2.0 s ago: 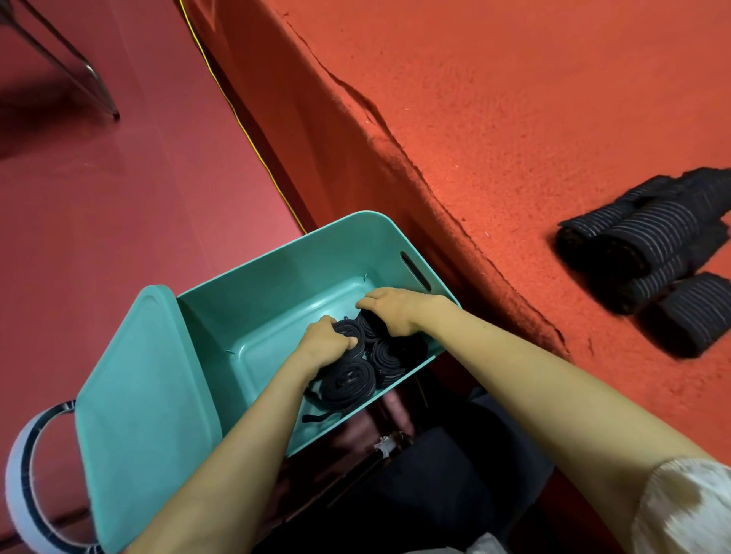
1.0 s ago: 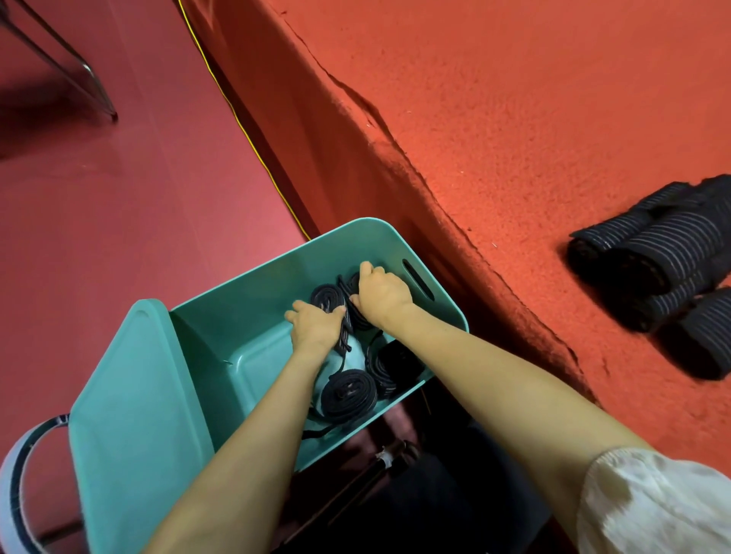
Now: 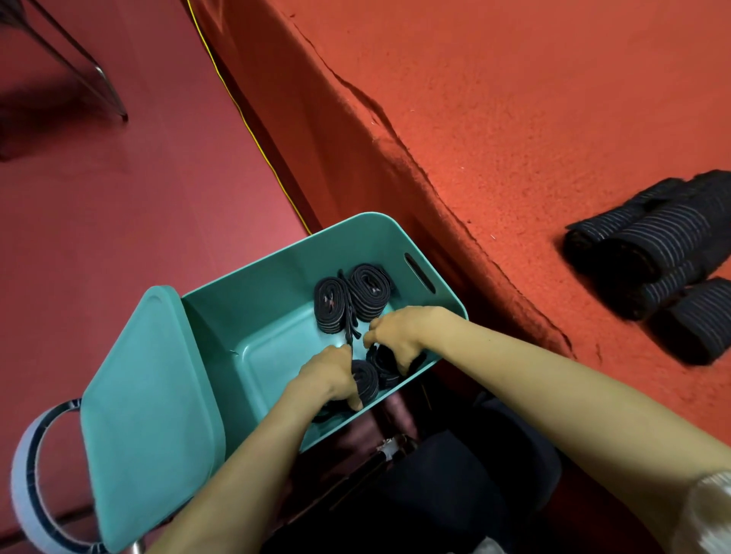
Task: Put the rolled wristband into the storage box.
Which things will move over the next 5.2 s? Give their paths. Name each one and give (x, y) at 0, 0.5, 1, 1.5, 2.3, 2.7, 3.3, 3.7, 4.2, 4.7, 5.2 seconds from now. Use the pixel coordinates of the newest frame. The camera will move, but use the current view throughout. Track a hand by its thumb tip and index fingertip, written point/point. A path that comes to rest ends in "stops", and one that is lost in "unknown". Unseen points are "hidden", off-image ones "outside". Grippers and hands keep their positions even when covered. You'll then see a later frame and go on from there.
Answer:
black rolled wristband: (359, 383) (358, 375) (351, 368) (364, 344) (379, 368) stops
black rolled wristband: (389, 362) (390, 354) (387, 344) (401, 346) (406, 349) (414, 352) stops
black roll with pale double stripe: hidden hidden hidden hidden hidden hidden outside outside outside outside (553, 338)
left hand: (357, 406)/(349, 365) (357, 381)/(343, 353) (362, 357)/(328, 349) (383, 336)/(343, 323) (370, 364)/(365, 364) (375, 336)/(366, 318) outside outside outside outside (581, 415)/(555, 307)
right hand: (403, 368)/(365, 341) (390, 353)/(378, 313) (377, 332)/(390, 295) (382, 322)/(392, 302) (394, 325)/(397, 315) (409, 323)/(402, 289) outside outside outside outside (558, 379)/(607, 331)

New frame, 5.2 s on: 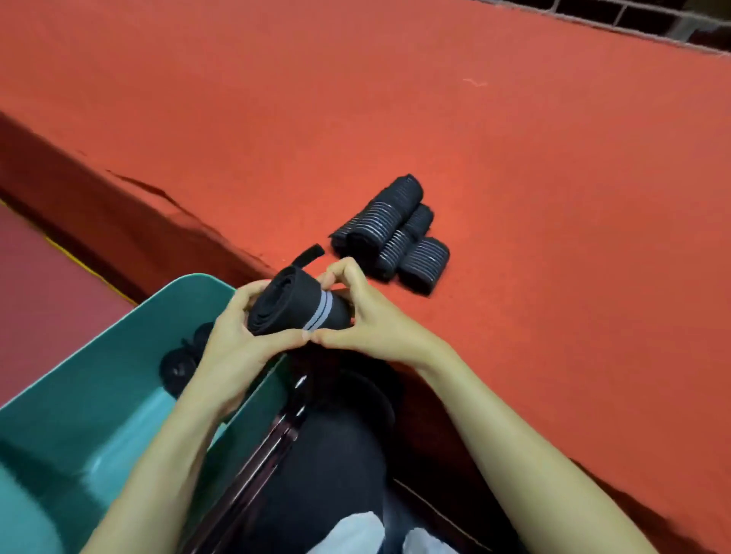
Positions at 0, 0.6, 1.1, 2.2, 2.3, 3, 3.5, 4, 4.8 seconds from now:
black rolled wristband: (178, 370) (178, 370) (178, 370) (160, 377) (158, 379) (165, 372) stops
black roll with pale double stripe: (298, 308) (164, 397) (186, 403) (187, 408) (186, 409) (192, 404) (184, 417) stops
black pinstriped rolled wristband: (424, 264) (424, 264) (424, 264) (424, 264) (424, 264) (424, 264) (424, 264) (424, 264) (404, 271)
left hand: (317, 345)/(291, 288) (176, 410)/(140, 395) (196, 423)/(166, 404) (190, 424)/(180, 399) (189, 425)/(179, 401) (213, 419)/(174, 406) (200, 372)/(178, 351) (341, 260)/(330, 241) (382, 250)/(369, 212)
right hand: (316, 334)/(329, 290) (211, 383)/(200, 360) (233, 395)/(204, 376) (163, 377)/(155, 362) (153, 384)/(150, 361) (190, 375)/(171, 367) (234, 340)/(216, 325) (405, 253)/(401, 234) (395, 266)/(413, 238)

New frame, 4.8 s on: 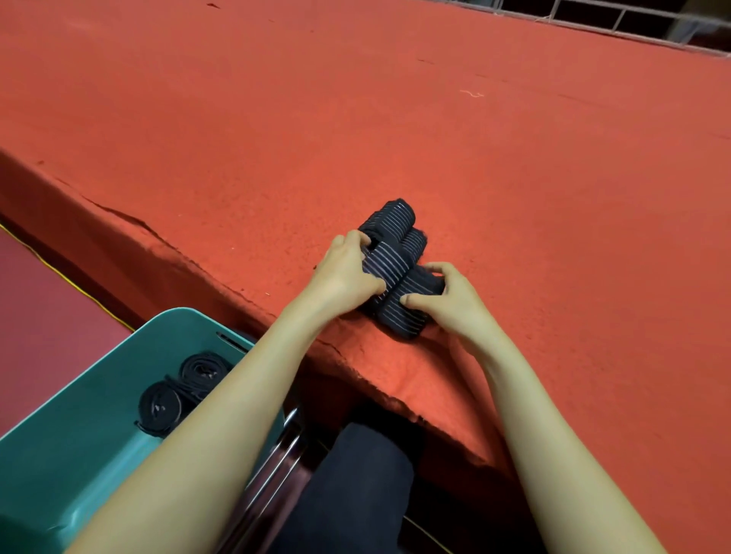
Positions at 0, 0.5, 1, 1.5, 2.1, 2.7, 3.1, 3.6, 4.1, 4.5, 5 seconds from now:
black pinstriped rolled wristband: (384, 266) (282, 343) (75, 430) (82, 461) (113, 470) (106, 477) (103, 471) (101, 482) stops
black pinstriped rolled wristband: (409, 304) (336, 337) (122, 385) (103, 425) (112, 439) (112, 442) stops
black pinstriped rolled wristband: (333, 267) (333, 267) (333, 267) (333, 267) (333, 267) (333, 267) (333, 267) (333, 267) (333, 267) (352, 257) (318, 303)
black pinstriped rolled wristband: (376, 286) (376, 286) (376, 286) (376, 286) (376, 286) (376, 286) (376, 286) (376, 286) (376, 286) (377, 281) (364, 306)
left hand: (384, 283)/(371, 241) (297, 371)/(290, 329) (102, 425)/(58, 421) (99, 475)/(69, 465) (125, 481)/(109, 473) (117, 484)/(100, 479) (127, 478)/(70, 478) (158, 434)/(114, 421) (329, 321)/(328, 298) (349, 260)/(335, 248) (336, 324)/(320, 288)
right hand: (398, 300)/(418, 267) (332, 364)/(316, 314) (137, 393)/(103, 367) (123, 421)/(84, 414) (127, 426)/(100, 419) (123, 433)/(113, 413) (147, 437)/(113, 415) (169, 401)/(149, 375) (388, 312)/(383, 284) (382, 280)/(402, 268) (360, 326)/(358, 275)

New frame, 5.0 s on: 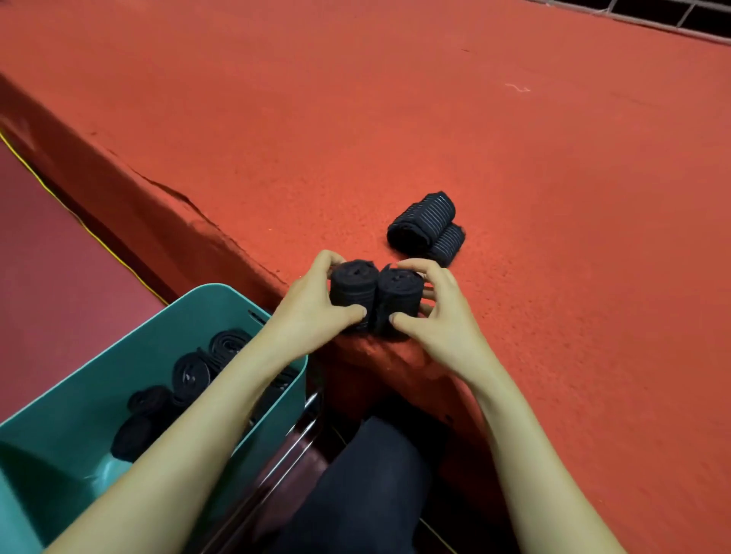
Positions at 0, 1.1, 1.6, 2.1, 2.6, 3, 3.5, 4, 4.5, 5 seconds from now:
black pinstriped rolled wristband: (353, 292) (162, 462) (170, 482) (182, 490) (194, 497) (187, 501) (175, 505) stops
black pinstriped rolled wristband: (399, 299) (204, 440) (198, 468) (208, 472) (207, 474) (201, 468) stops
black pinstriped rolled wristband: (424, 222) (424, 222) (424, 222) (424, 222) (424, 222) (424, 222) (424, 222) (424, 222) (429, 218) (422, 249)
left hand: (369, 315)/(355, 277) (177, 483)/(156, 447) (177, 497)/(155, 475) (195, 495)/(177, 469) (190, 501)/(194, 480) (187, 512)/(176, 470) (202, 370)/(201, 351) (391, 273)/(381, 248) (425, 226)/(406, 210) (412, 269)/(416, 226)
right hand: (392, 319)/(393, 267) (217, 451)/(192, 428) (216, 470)/(192, 454) (228, 465)/(194, 456) (223, 453)/(189, 466) (226, 449)/(182, 446) (273, 340)/(256, 316) (441, 277)/(452, 246) (440, 242)/(451, 233) (438, 270)/(448, 237)

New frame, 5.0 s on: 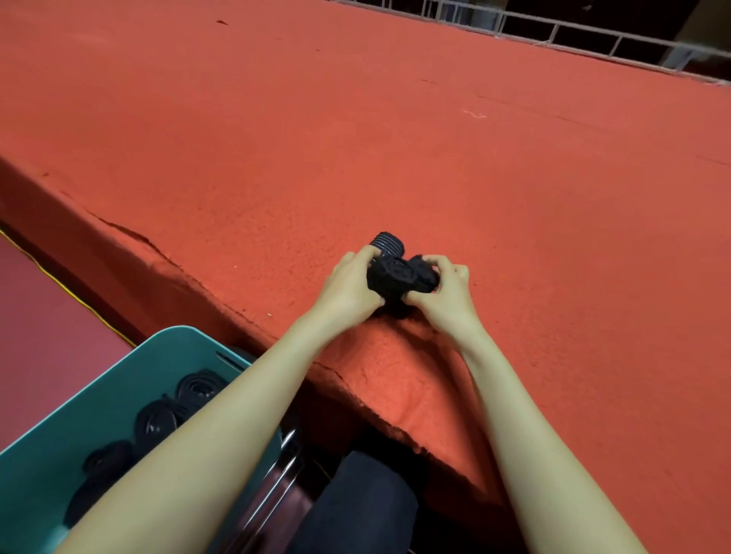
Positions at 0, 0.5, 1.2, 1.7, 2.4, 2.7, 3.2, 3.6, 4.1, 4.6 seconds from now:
black pinstriped rolled wristband: (389, 279) (246, 378) (63, 528) (88, 540) (69, 540) (73, 543) (64, 553) outside outside outside
black pinstriped rolled wristband: (421, 275) (292, 346) (89, 471) (109, 484) (105, 502) (104, 505) (108, 512) (112, 505) (108, 507) (105, 509)
left hand: (380, 299)/(382, 256) (256, 402)/(250, 353) outside/(44, 545) outside/(75, 550) outside/(59, 547) outside/(72, 537) outside/(40, 541) (104, 537)/(62, 530) (125, 495)/(120, 462) (298, 333)/(298, 304)
right hand: (406, 298)/(414, 265) (287, 373)/(263, 323) (107, 472)/(90, 444) (128, 493)/(96, 474) (128, 501)/(86, 496) (125, 505)/(83, 500) (123, 496)/(88, 493) (121, 508)/(94, 496) (158, 454)/(136, 425) (389, 326)/(381, 291)

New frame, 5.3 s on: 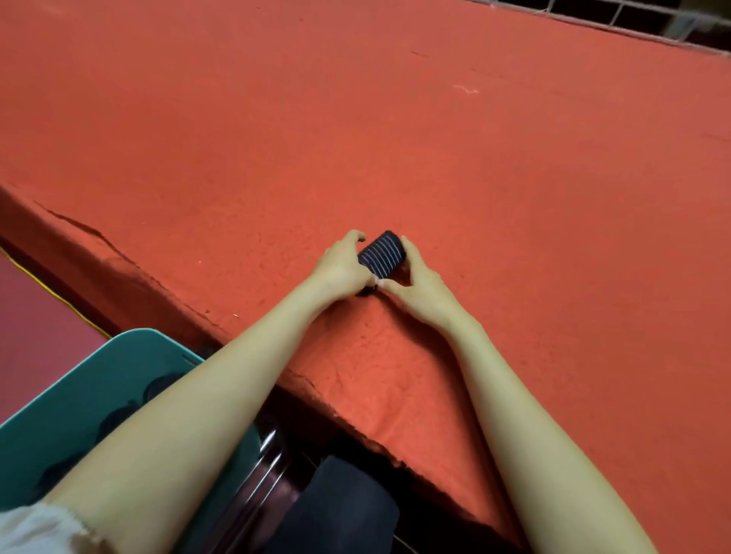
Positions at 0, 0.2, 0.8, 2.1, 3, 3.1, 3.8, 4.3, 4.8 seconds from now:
black pinstriped rolled wristband: (380, 258) (370, 275) (101, 435) outside outside outside outside hidden hidden
left hand: (372, 277)/(365, 238) (360, 298)/(363, 260) (95, 482)/(77, 444) outside outside outside outside outside outside
right hand: (377, 284)/(400, 237) (374, 302)/(374, 246) (115, 456)/(94, 415) outside/(70, 542) (39, 472)/outside outside outside (2, 418)/outside (143, 374)/(141, 347)

